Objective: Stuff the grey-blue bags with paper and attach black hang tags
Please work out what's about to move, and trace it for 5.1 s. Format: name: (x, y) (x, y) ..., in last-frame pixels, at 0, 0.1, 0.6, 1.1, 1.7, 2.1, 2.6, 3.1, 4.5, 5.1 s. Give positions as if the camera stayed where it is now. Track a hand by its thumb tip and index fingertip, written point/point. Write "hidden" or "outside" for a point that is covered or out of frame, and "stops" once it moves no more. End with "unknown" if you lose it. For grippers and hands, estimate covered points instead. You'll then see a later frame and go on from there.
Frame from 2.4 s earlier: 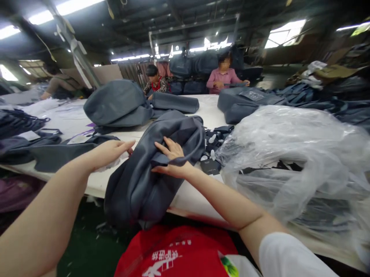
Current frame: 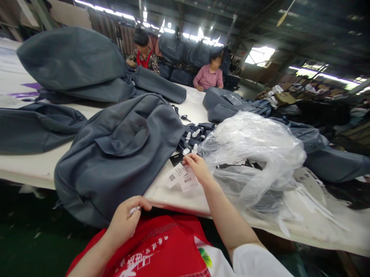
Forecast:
bunch of black and white hang tags: (181, 174) (179, 181) (175, 201) (170, 206) (163, 166) (175, 187) (175, 201) (186, 201) (167, 193) (160, 205)
crumpled white paper wad: (134, 210) (136, 200) (158, 191) (155, 193) (158, 192) (160, 191) (163, 190) (172, 196) (162, 208) (146, 220)
left hand: (141, 209)/(149, 209) (148, 196)/(152, 190) (173, 195)/(169, 190) (169, 195)/(161, 196) (162, 186)/(162, 182) (178, 194)/(170, 177) (178, 193)/(178, 182) (187, 200)/(180, 193) (166, 183)/(166, 183) (166, 195)/(163, 197)
right hand: (185, 157)/(183, 161) (184, 157)/(183, 161) (178, 169)/(175, 174) (178, 176)/(176, 176) (181, 169)/(181, 177) (179, 173)/(181, 179) (187, 168)/(186, 178) (193, 164)/(188, 174) (177, 180)/(175, 184) (171, 170)/(170, 179)

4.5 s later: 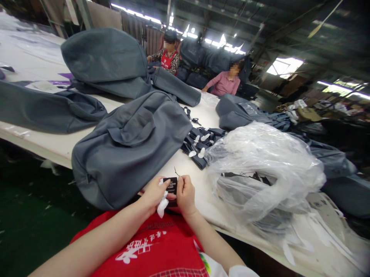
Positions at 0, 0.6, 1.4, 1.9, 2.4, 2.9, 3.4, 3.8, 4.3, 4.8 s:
grey-blue bag: (130, 146) (130, 146) (130, 146) (132, 150) (125, 145) (147, 151) (146, 150) (143, 152) (141, 153) (140, 151)
bunch of black and white hang tags: (170, 189) (162, 199) (111, 193) (64, 189) (103, 198) hidden hidden hidden hidden hidden
crumpled white paper wad: (162, 202) (147, 210) (64, 224) (33, 210) (69, 213) (124, 180) hidden hidden hidden hidden
left hand: (170, 180)/(170, 180) (168, 191)/(165, 192) (93, 191)/(93, 195) (55, 170)/(64, 177) (95, 169)/(98, 179) (135, 168)/(138, 167) (152, 188)/(150, 165) (139, 189)/(153, 176) (141, 188)/(156, 169) (144, 180)/(153, 163)
right hand: (181, 179)/(178, 182) (177, 168)/(174, 177) (108, 153)/(109, 157) (123, 124)/(125, 123) (136, 181)/(148, 172) (160, 213)/(157, 203) (166, 215)/(155, 210) (162, 178)/(136, 188) (158, 170)/(148, 175) (149, 158)/(149, 164)

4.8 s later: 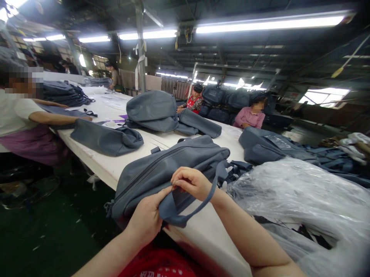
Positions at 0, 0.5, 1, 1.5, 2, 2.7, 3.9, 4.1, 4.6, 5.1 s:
bunch of black and white hang tags: hidden (165, 198) (161, 203) (164, 210) (163, 210) (163, 204) (166, 204) (170, 200) (175, 210) (175, 203)
left hand: (170, 201)/(177, 187) (163, 177)/(165, 180) (159, 174)/(162, 186) (163, 180)/(165, 201) (161, 182)/(163, 206) (160, 178)/(164, 180) (158, 178)/(165, 182) (155, 179)/(166, 179) unknown
right hand: (176, 182)/(175, 187) (197, 176)/(199, 183) (213, 165)/(211, 175) (173, 173)/(167, 167) (169, 178)/(160, 180) (179, 190)/(178, 192) (169, 258)/(164, 219) (167, 260)/(161, 223) (189, 198)/(180, 196) (179, 206)/(175, 208)

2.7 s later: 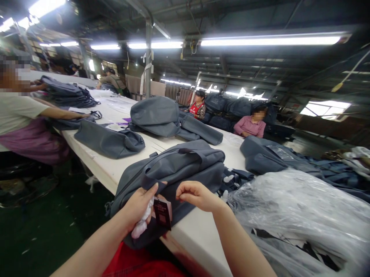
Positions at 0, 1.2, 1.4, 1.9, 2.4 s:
bunch of black and white hang tags: (162, 212) (165, 212) (170, 207) (174, 218) (175, 211)
right hand: (180, 197)/(178, 200) (167, 271)/(163, 228) (164, 273)/(159, 231) (189, 206)/(180, 204) (179, 215)/(174, 217)

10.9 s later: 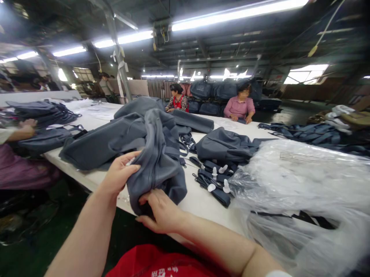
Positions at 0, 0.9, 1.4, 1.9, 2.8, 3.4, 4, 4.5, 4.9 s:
grey-blue bag: (157, 162) (145, 178) (139, 183) (157, 180) (159, 181) (153, 179) (144, 194) (135, 190) (135, 190)
crumpled white paper wad: (131, 162) (111, 182) (102, 177) (110, 171) hidden hidden hidden (100, 259) (116, 249)
left hand: (141, 166)/(144, 153) (123, 181)/(122, 178) (108, 172)/(104, 168) (119, 163)/(120, 162) (173, 154)/(167, 153) (162, 163)/(159, 166) (77, 231)/(88, 223) (91, 241)/(102, 229) (112, 248)/(115, 224)
right hand: (138, 221)/(140, 204) (160, 205)/(151, 185) (158, 159)/(155, 159) (154, 174)/(151, 171) (159, 189)/(149, 179) (169, 155)/(169, 154) (173, 152)/(176, 158) (162, 199)/(157, 188) (121, 250)/(127, 244)

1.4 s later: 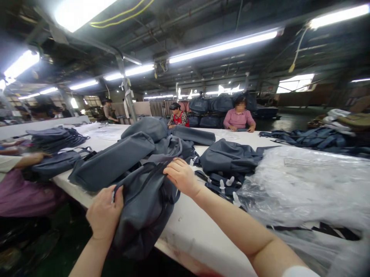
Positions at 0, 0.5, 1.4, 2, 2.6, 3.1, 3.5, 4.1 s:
grey-blue bag: (147, 200) (165, 195) (167, 196) (162, 195) (153, 211) (147, 205) stops
crumpled white paper wad: (113, 196) (121, 189) hidden hidden hidden outside (128, 275) (130, 269)
left hand: (119, 190)/(115, 187) (130, 181)/(130, 180) (179, 169)/(173, 168) (169, 178)/(167, 182) (84, 259)/(95, 250) (102, 266)/(112, 253) (123, 273)/(126, 246) (125, 270)/(130, 249)
right hand: (165, 174)/(162, 175) (162, 190)/(159, 187) (168, 205)/(157, 195) (175, 170)/(175, 169) (178, 167)/(182, 173) (172, 213)/(167, 202) (133, 276)/(138, 269) (137, 275)/outside

